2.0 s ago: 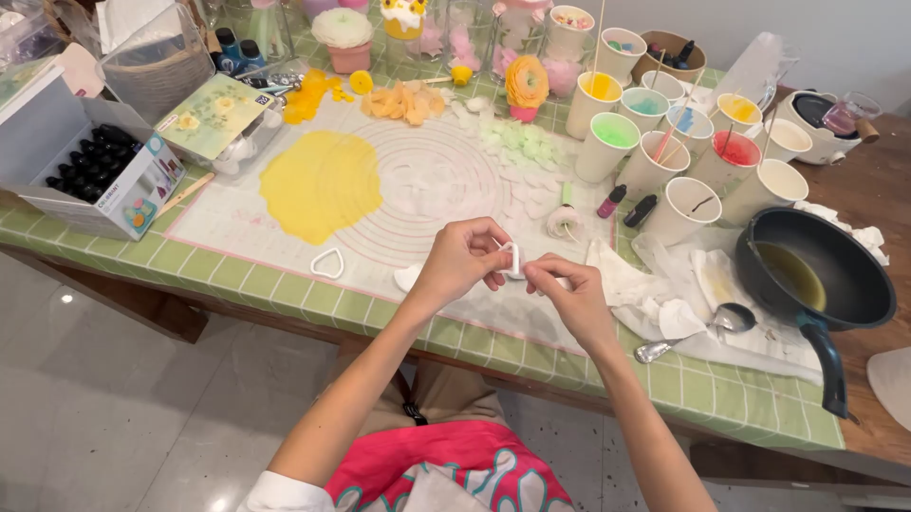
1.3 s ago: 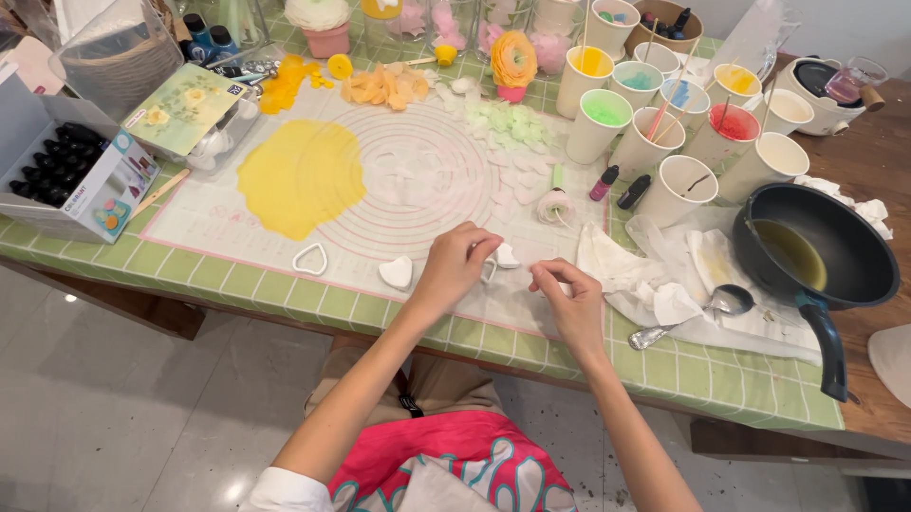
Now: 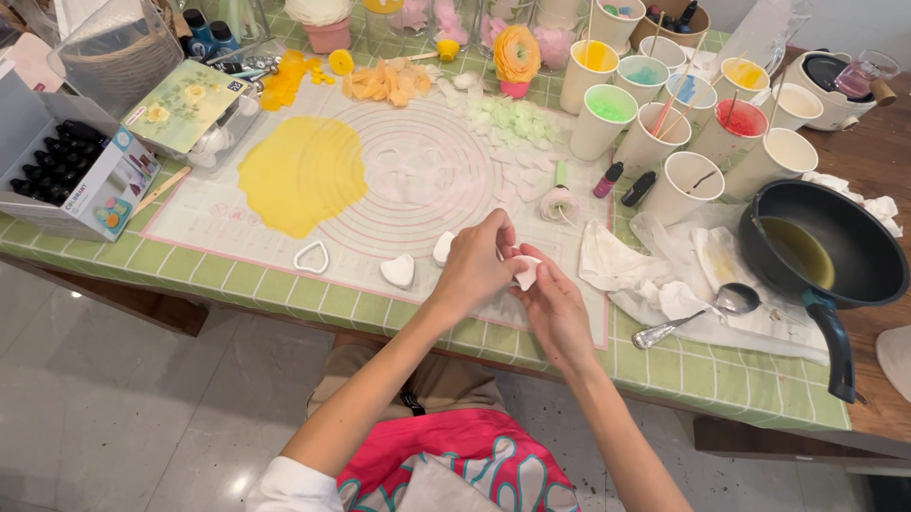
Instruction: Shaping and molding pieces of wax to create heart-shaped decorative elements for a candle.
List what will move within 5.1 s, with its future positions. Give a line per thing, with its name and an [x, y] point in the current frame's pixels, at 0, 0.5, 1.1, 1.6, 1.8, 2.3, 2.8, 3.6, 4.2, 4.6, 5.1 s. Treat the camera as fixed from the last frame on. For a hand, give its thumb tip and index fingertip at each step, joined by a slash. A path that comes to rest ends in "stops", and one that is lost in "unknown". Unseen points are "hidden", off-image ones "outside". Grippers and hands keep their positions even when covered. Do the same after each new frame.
small white petal mold, convex half: hidden [513, 250] [562, 248] [554, 253] [544, 260] [530, 264] [532, 247] [533, 252] stops
small white petal mold, concave half: [525, 272] [570, 258] [566, 258] [557, 260] [545, 266] [533, 269] [536, 253] [573, 255] [572, 265] [579, 252] [579, 253]
thin pale pink wax petal: [525, 269] [570, 257] hidden hidden hidden hidden hidden [573, 252] [569, 261] [492, 175] [504, 165]
left hand: [524, 264]/[507, 247] [514, 261]/[519, 237] [568, 268]/[565, 229] [551, 259]/[554, 236] [540, 257]/[539, 250] [515, 255]/[527, 253] [522, 234]/[507, 207] [540, 265]/[532, 256] [563, 255]/[556, 251] [495, 172]/[492, 168] [506, 155]/[500, 149]
right hand: [544, 265]/[520, 247] [592, 256]/[567, 242] [594, 246]/[559, 238] [559, 257]/[550, 238] [546, 259]/[537, 250] [526, 264]/[524, 254] [542, 256]/[528, 229] [589, 259]/[571, 241] [582, 264]/[570, 256] [592, 257]/[579, 244] [594, 255]/[579, 244]

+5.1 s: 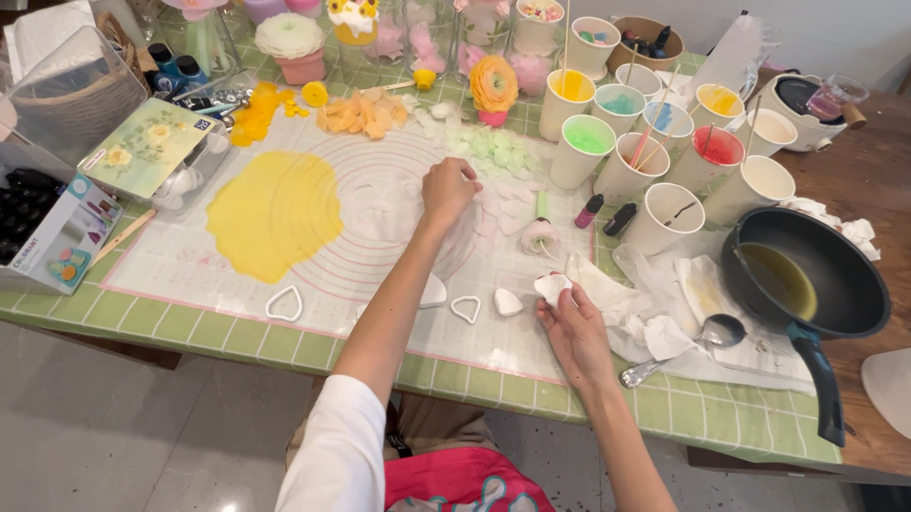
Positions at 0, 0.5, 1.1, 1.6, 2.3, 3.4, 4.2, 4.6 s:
small white heart-shaped cutter: [465, 309] [464, 306] [408, 230] [442, 223] [450, 226] [449, 221] [457, 221] [458, 226]
small white petal mold, concave half: [552, 289] [565, 294] [504, 247] hidden hidden hidden hidden hidden
left hand: [479, 186]/[472, 180] [465, 324]/[458, 292] [411, 247]/[407, 222] [446, 239]/[445, 213] [449, 239]/[449, 216] [427, 236]/[440, 216] [453, 236]/[451, 214] [452, 241]/[456, 214]
right hand: [567, 292]/[553, 279] [590, 279]/[563, 275] [481, 250]/[475, 242] [467, 231]/[465, 216] [462, 233]/[462, 226] [450, 237]/[468, 221] [468, 234]/[470, 210] [469, 242]/[471, 224]

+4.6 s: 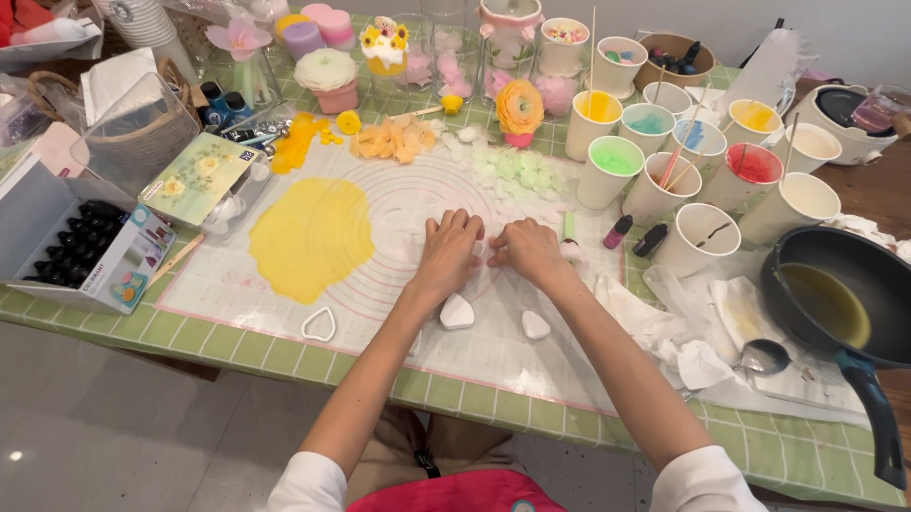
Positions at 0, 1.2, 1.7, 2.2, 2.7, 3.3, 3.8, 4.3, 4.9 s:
small white heart-shaped cutter: [483, 249] [481, 247] [466, 246] [507, 286] [509, 303] [499, 315] [488, 339] [477, 336] [477, 336]
small white petal mold, concave half: hidden hidden hidden [564, 313] [568, 332] [560, 327] [549, 330] [541, 332] [533, 339]
thin pale pink wax petal: hidden hidden [467, 246] [508, 286] [510, 301] [508, 312] [544, 328] [532, 320] [532, 336]
left hand: [476, 264]/[480, 238] [477, 253]/[481, 246] [470, 244]/[471, 223] [507, 281]/[508, 267] [511, 297]/[512, 289] [502, 297]/[515, 294] [471, 337]/[499, 314] [514, 308]/[515, 307] [528, 340]/[517, 336]
right hand: [493, 265]/[495, 247] [483, 265]/[488, 255] [483, 271]/[480, 232] [518, 301]/[518, 276] [518, 319]/[519, 293] [524, 320]/[520, 314] [552, 312]/[542, 307] [561, 312]/[531, 306] [557, 323]/[522, 316]

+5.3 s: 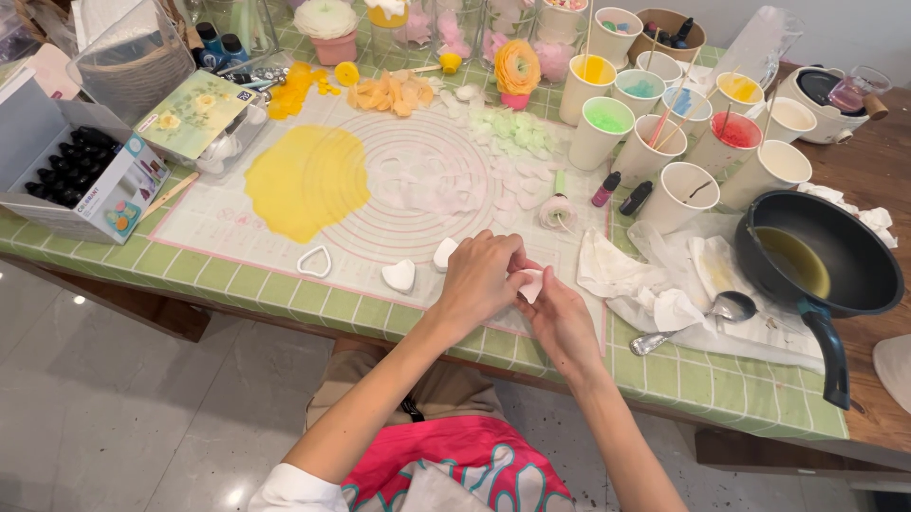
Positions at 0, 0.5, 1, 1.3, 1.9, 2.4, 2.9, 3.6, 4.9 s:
small white petal mold, convex half: hidden [524, 273] [567, 264] [566, 265] [556, 262] [547, 272] [550, 265] [520, 276] [518, 274]
small white petal mold, concave half: [531, 286] [579, 276] [572, 271] [570, 271] [559, 269] [550, 278] [554, 270] [571, 269] [571, 266]
thin pale pink wax petal: [531, 282] [579, 274] hidden hidden hidden hidden hidden [571, 266] hidden
left hand: [526, 278]/[515, 270] [522, 261]/[524, 240] [566, 279]/[569, 248] [565, 282]/[570, 252] [563, 268]/[562, 250] [543, 269]/[548, 258] [548, 254]/[538, 229] [523, 266]/[522, 260] [522, 219]/[518, 218]
right hand: [553, 269]/[519, 265] [602, 268]/[575, 262] [597, 262]/[566, 258] [599, 258]/[562, 254] [562, 265]/[552, 249] [549, 270]/[542, 261] [569, 270]/[550, 245] [590, 273]/[571, 255] [595, 264]/[570, 258]

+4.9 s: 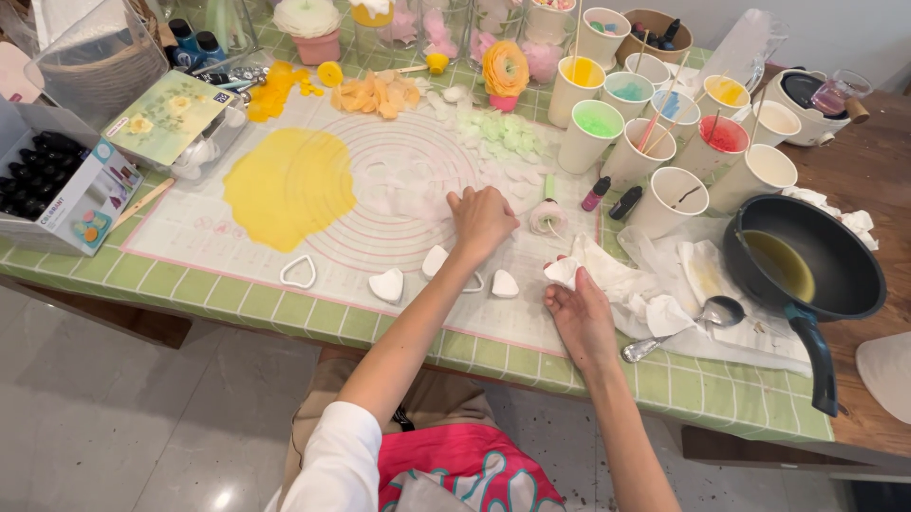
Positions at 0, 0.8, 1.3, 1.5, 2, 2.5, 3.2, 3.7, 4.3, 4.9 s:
small white heart-shaped cutter: [473, 282] [473, 282] [473, 282] [473, 282] [473, 282] [473, 282] [425, 191] [427, 199] [430, 205] [433, 206]
small white petal mold, concave half: [561, 272] [552, 254] hidden hidden hidden hidden hidden hidden hidden hidden
left hand: [511, 223]/[507, 222] [463, 273]/[467, 252] [408, 212]/[409, 202] [406, 203]/[405, 199] [405, 215]/[417, 197] [426, 217]/[437, 194] [432, 208]/[436, 184] [430, 212]/[429, 194] stops
right hand: [585, 270]/[560, 263] [521, 247]/[517, 239] [462, 218]/[452, 208] [467, 212]/[464, 203] [462, 225]/[461, 219] [470, 221]/[469, 213] [471, 214]/[457, 201] [450, 218]/[443, 204] [450, 217]/[443, 202] [448, 213]/[447, 210]

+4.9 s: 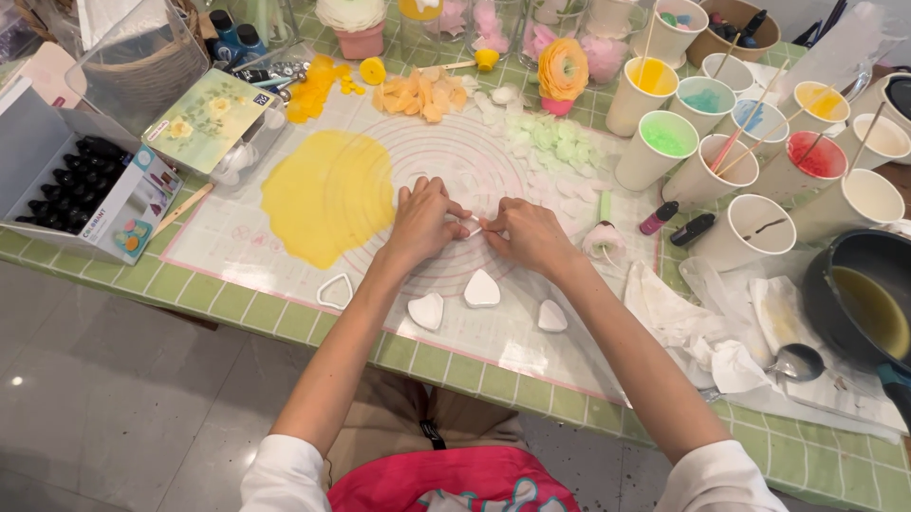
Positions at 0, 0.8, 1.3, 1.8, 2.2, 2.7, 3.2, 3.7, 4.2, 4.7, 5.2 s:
small white heart-shaped cutter: [471, 226] [473, 225] [475, 229] [481, 228] [476, 224] [460, 203] [505, 251] [536, 284] [485, 277] [459, 261] [402, 229]
thin pale pink wax petal: hidden hidden hidden hidden hidden hidden [506, 256] [537, 289] [486, 283] [465, 265] [469, 215]
left hand: [465, 238]/[467, 217] [468, 240]/[466, 219] [472, 240]/[472, 218] [473, 240]/[480, 224] [475, 239]/[483, 210] [467, 213]/[465, 208] [506, 248]/[512, 240] [544, 290]/[543, 275] [484, 272]/[487, 261] [449, 254]/[463, 245] [390, 220]/[399, 205]
right hand: [487, 235]/[486, 231] [481, 236]/[494, 243] [493, 241]/[485, 230] [495, 240]/[488, 220] [494, 243]/[486, 220] [494, 244]/[487, 220] [520, 280]/[517, 264] [545, 301]/[534, 297] [501, 298]/[491, 287] [476, 272]/[470, 269] [483, 217]/[480, 212]

